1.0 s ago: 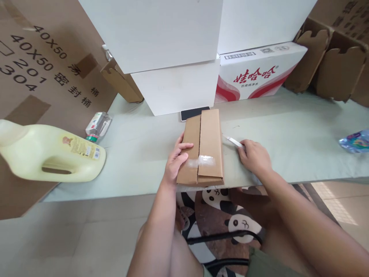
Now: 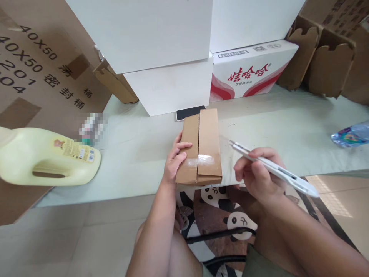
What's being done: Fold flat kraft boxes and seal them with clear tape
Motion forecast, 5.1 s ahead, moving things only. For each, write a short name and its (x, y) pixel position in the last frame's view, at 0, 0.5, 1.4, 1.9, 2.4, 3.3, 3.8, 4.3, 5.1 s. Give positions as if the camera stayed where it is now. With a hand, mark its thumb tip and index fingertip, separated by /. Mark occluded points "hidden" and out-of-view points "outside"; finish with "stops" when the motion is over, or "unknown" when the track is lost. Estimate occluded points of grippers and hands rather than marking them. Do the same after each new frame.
small kraft box with clear tape: (199, 148) (201, 149) (210, 150) (209, 149) (204, 148) (202, 148) (199, 147) stops
white utility knife: (271, 167) (263, 184) (283, 173) (281, 166) (276, 158) (265, 150) (265, 144) (255, 148) (230, 147)
left hand: (186, 152)/(191, 147) (187, 152)/(192, 147) (198, 154)/(201, 150) (194, 154)/(198, 149) (190, 153)/(194, 148) (188, 152)/(192, 148) (183, 152)/(186, 147) stops
right hand: (250, 161)/(248, 158) (230, 183)/(222, 178) (244, 166)/(240, 175) (249, 163)/(241, 169) (260, 155)/(247, 162) (251, 146)/(248, 155) (255, 137)/(249, 144) (239, 142)/(237, 145) (230, 154)/(225, 145)

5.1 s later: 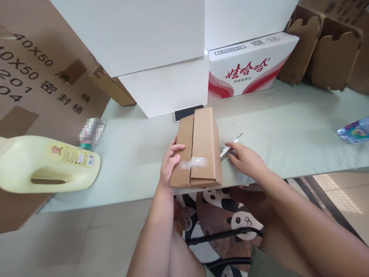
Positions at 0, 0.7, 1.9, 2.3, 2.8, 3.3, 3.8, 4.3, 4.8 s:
small kraft box with clear tape: (197, 149) (197, 149) (198, 148) (199, 142) (205, 139) (207, 140) (203, 142) (201, 143) (201, 145)
left hand: (180, 155)/(184, 149) (179, 155)/(183, 149) (181, 154)/(185, 148) (176, 150)/(177, 144) (172, 153)/(181, 141) (179, 155)/(179, 149) (176, 149)/(177, 152) stops
right hand: (231, 154)/(225, 145) (231, 154)/(224, 148) (217, 183)/(214, 155) (218, 157)/(217, 142) (226, 151)/(228, 132) (220, 160)/(229, 132) (217, 167)/(221, 139) stops

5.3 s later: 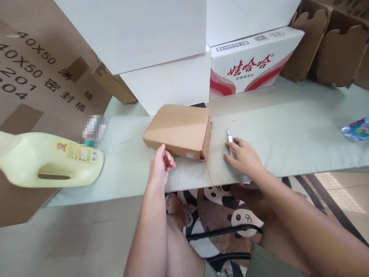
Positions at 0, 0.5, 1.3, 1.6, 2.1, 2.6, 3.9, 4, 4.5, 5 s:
small kraft box with clear tape: (179, 132) (185, 132) (188, 130) (190, 130) (196, 129) (197, 128) stops
white utility knife: (231, 145) (230, 159) (216, 172) (217, 173) (211, 177) (220, 168) (217, 174) (219, 171) (219, 171) (226, 174)
left hand: (165, 143)/(167, 158) (167, 143)/(159, 141) (165, 145)/(163, 143) (168, 146)/(169, 138) (176, 145)/(176, 137) (178, 144)/(177, 137) stops
right hand: (225, 153)/(226, 146) (225, 151)/(223, 146) (213, 161)/(213, 165) (214, 160)/(216, 165) (207, 162)/(213, 168) (218, 152)/(219, 158) (211, 157)/(214, 162) (214, 155)/(216, 161) (216, 154)/(217, 161) (220, 156)/(220, 164)

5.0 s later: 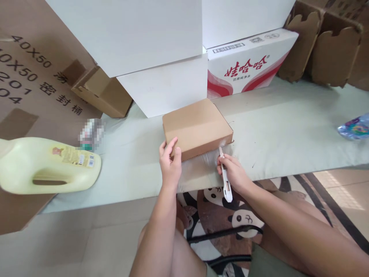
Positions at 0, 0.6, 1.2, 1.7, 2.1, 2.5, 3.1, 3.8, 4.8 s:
white utility knife: (225, 176) (220, 183) (223, 175) (214, 174) (211, 176) (213, 176) (211, 170) stops
right hand: (219, 158)/(219, 166) (214, 164)/(216, 174) (219, 159)/(219, 167) (215, 157)/(214, 167) (209, 159)/(210, 169) (211, 158)/(212, 168) stops

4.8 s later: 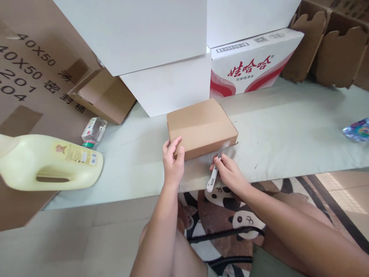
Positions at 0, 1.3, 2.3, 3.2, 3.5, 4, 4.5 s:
small kraft box with clear tape: (201, 129) (202, 130) (197, 126) (177, 124) (177, 124) (171, 129) (180, 134)
white utility knife: (214, 172) (215, 176) (217, 172) (213, 142) (216, 149) (223, 148) (218, 158)
left hand: (182, 146)/(181, 139) (183, 146)/(182, 139) (172, 145)/(170, 137) (169, 152)/(156, 133) (161, 152)/(158, 136) (128, 148)/(137, 143) (153, 146)/(161, 142)
right hand: (213, 156)/(212, 167) (212, 160)/(213, 171) (215, 156)/(215, 165) (203, 145)/(197, 135) (206, 150)/(196, 145) (216, 148)/(208, 144) (218, 162)/(212, 162)

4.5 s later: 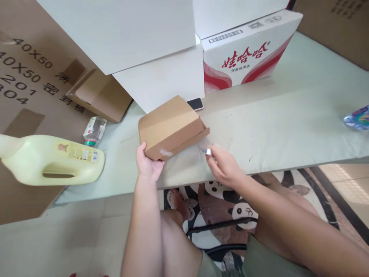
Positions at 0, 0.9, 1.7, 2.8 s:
small kraft box with clear tape: (172, 129) (179, 125) (176, 132) (193, 131)
white utility knife: (208, 152) (201, 152) (232, 139) (252, 140)
left hand: (145, 142)/(154, 138) (158, 145)/(161, 139) (146, 145)/(156, 142) (178, 161)/(168, 147)
right hand: (208, 155)/(203, 156) (206, 156)/(206, 156) (225, 138)/(222, 127) (213, 143)/(225, 121)

